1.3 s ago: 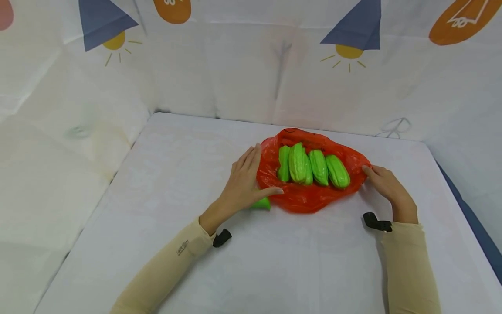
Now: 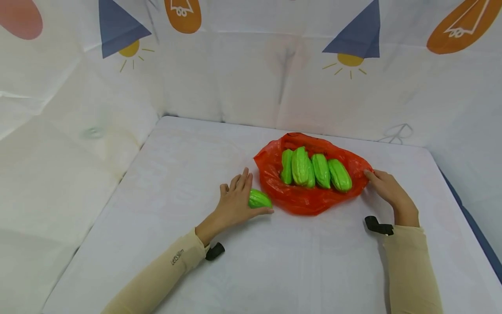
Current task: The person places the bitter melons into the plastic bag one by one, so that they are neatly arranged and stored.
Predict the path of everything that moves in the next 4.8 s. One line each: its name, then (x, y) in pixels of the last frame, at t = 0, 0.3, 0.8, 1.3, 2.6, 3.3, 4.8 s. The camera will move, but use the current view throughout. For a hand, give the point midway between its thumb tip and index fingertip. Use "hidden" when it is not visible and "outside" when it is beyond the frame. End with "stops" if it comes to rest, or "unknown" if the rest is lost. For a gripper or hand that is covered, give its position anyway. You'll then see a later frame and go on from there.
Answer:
green bitter melon: (258, 199) (255, 204) (236, 192) (228, 184) (276, 156) (304, 152) (323, 166)
left hand: (262, 193) (261, 199) (239, 191) (233, 184) (282, 156) (312, 152) (331, 164)

